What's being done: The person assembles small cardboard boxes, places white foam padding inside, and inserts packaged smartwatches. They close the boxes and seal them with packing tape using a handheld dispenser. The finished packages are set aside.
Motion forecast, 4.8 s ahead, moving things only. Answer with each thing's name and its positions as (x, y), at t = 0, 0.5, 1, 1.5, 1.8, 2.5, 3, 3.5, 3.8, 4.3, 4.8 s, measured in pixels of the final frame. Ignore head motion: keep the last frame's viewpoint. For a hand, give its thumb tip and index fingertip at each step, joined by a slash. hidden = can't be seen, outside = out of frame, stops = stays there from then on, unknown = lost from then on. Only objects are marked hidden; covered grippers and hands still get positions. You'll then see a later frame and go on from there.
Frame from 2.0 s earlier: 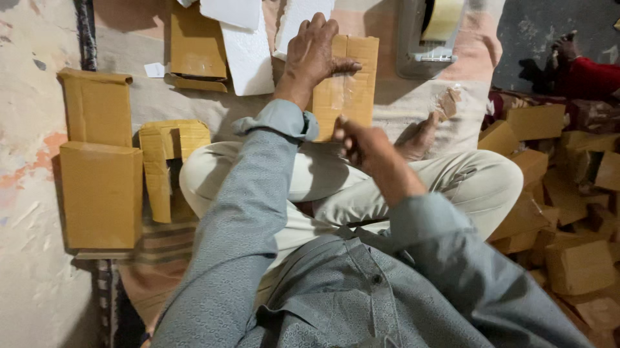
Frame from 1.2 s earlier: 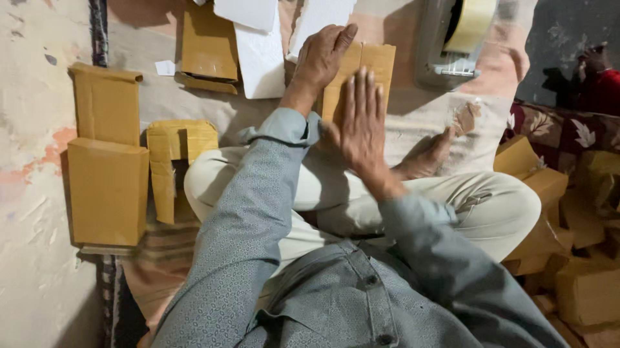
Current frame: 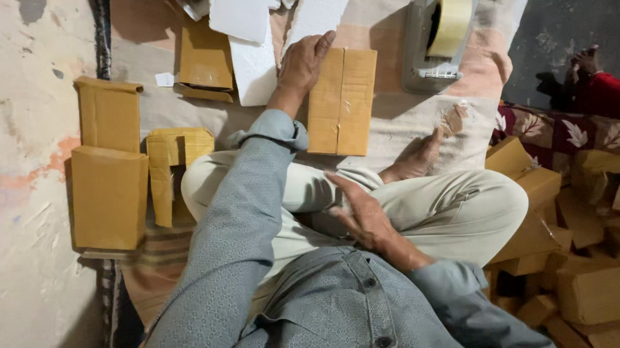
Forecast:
small brown cardboard box: (342, 102) (350, 90) (354, 101) (354, 99) (354, 100) (357, 99) (264, 65) (238, 82) (244, 74) stops
left hand: (333, 35)/(320, 56) (291, 69)/(296, 41) (341, 115)/(314, 90) (322, 106)/(311, 108) (318, 106)/(311, 102) (322, 112)/(312, 107) (219, 87)/(207, 84) (203, 84)/(157, 67) (141, 80)/(109, 65) outside outside
right hand: (335, 202)/(341, 168) (387, 148)/(426, 115) (378, 137)/(389, 126) (380, 132)/(376, 130) (382, 137)/(378, 136) (382, 135)/(376, 133) (296, 105)/(293, 104) (309, 121)/(306, 111) (365, 156)/(360, 149) (324, 158)/(323, 154) (317, 156)/(320, 155)

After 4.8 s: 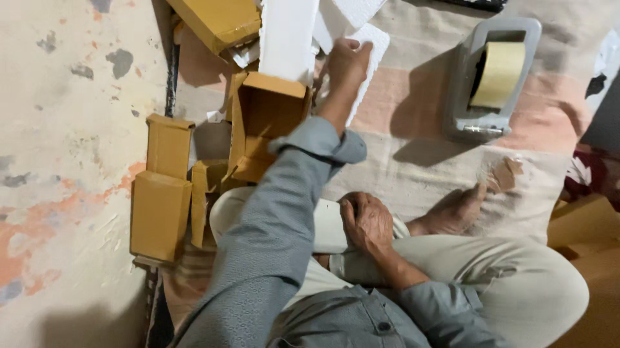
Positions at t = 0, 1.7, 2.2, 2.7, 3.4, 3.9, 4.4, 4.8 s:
small brown cardboard box: (266, 124) (266, 124) (266, 124) (266, 124) (266, 124) (279, 118) (353, 137) (411, 169)
white foam padding piece: hidden hidden hidden hidden (317, 185) (294, 194) (402, 222) (412, 199)
right hand: (345, 203)/(348, 201) (343, 202)/(346, 199) (345, 197)/(352, 193) (349, 197)/(353, 194) (340, 217)/(338, 205) (326, 219)/(322, 214) (443, 269)/(437, 247) (439, 211)/(444, 202)

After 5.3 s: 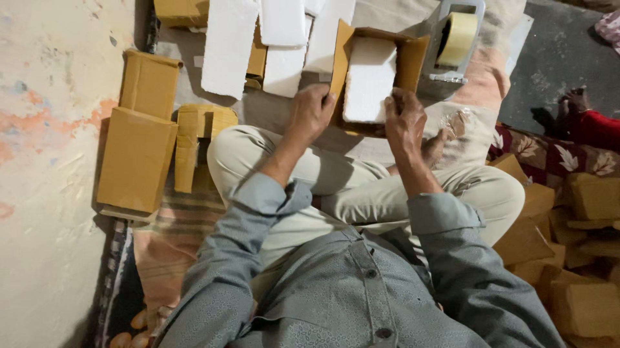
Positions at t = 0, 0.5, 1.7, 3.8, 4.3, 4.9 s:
small brown cardboard box: (376, 79) (372, 76) (388, 86) (265, 71) stops
white foam padding piece: (370, 80) (358, 79) (380, 69) hidden hidden hidden
left hand: (333, 97)/(325, 101) (332, 87)/(326, 90) (331, 54)/(316, 69) outside (377, 1)/outside outside
right hand: (389, 102)/(395, 94) (369, 101)/(379, 92) (369, 128)/(376, 111) (356, 151)/(356, 134) (353, 155)/(355, 137) (344, 159)/(346, 144)

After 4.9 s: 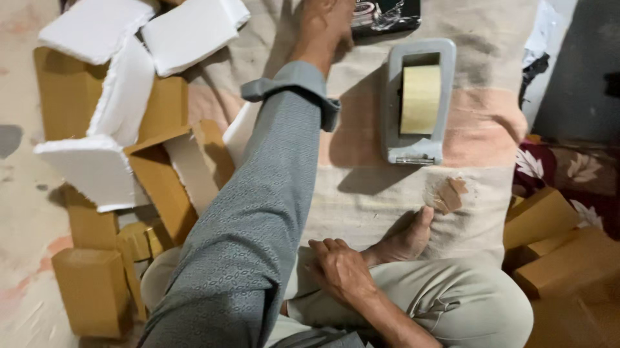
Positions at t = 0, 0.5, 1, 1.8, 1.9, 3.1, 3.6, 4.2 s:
black smartwatch box lid: (376, 15) (310, 136) (289, 219) (294, 230) (295, 229) outside outside outside
left hand: (353, 42)/outside (321, 157)/(278, 110) (298, 194)/(299, 179) (305, 192)/(302, 189) (301, 189)/(305, 187) (197, 310)/(256, 280) outside/(299, 292) (288, 319)/(287, 313)
right hand: (313, 268)/(315, 244) (329, 248)/(328, 230) (332, 235)/(338, 211) (333, 205)/(333, 205) (332, 206)/(330, 205) (307, 317)/(301, 305) (313, 317)/(315, 269) (310, 315)/(320, 269)

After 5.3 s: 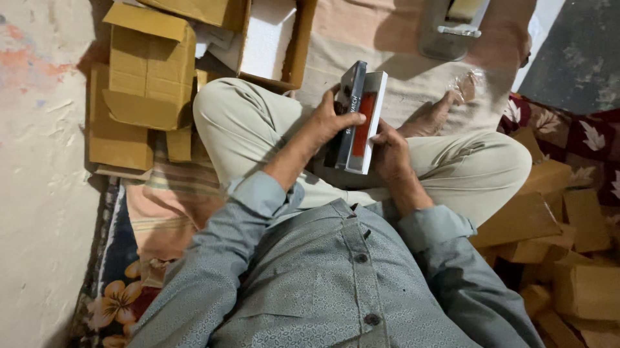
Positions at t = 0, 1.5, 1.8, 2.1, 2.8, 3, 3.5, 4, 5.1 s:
black smartwatch box lid: (347, 114) (376, 38) stops
white smartwatch tray with orange strap: (367, 123) (420, 92) (392, 97) (379, 75) (381, 76) (380, 76) (388, 96) (383, 105) (386, 101)
left hand: (360, 117)/(341, 85) (376, 96)/(375, 102) (359, 103)/(363, 97) (329, 61)/(334, 51) (330, 68)/(339, 62) (330, 68)/(339, 63) (341, 78)/(347, 77) (352, 92)/(354, 89) (362, 113)/(362, 102)
right hand: (379, 138)/(362, 112) (414, 121)/(428, 101) (438, 110)/(449, 93) (424, 101)/(423, 95) (424, 99)/(422, 89) (423, 99)/(421, 90) (415, 93)/(433, 86) (398, 96)/(437, 97) (411, 101)/(460, 86)

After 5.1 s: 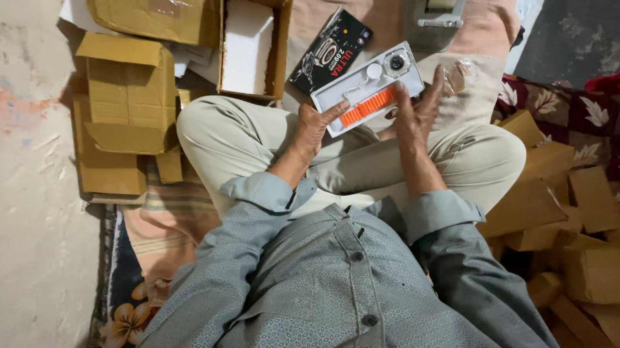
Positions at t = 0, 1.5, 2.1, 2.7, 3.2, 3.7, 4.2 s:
black smartwatch box lid: (329, 53) (329, 53) (329, 53) (329, 53) (329, 53) (332, 35) (334, 21)
white smartwatch tray with orange strap: (368, 89) (363, 65) (372, 60) (372, 59) (372, 62) (440, 46) (437, 49)
left hand: (345, 105)/(344, 93) (312, 77)/(318, 71) (324, 80)/(333, 71) (324, 80)/(331, 68) (316, 72)/(326, 65) (340, 82)/(318, 44) (336, 82)/(306, 29)
right hand: (394, 87)/(443, 65) (393, 86)/(393, 78) (395, 85)/(389, 83) (393, 82)/(386, 79) (386, 88)/(377, 84) (435, 81)/(427, 76) (438, 81)/(430, 75)

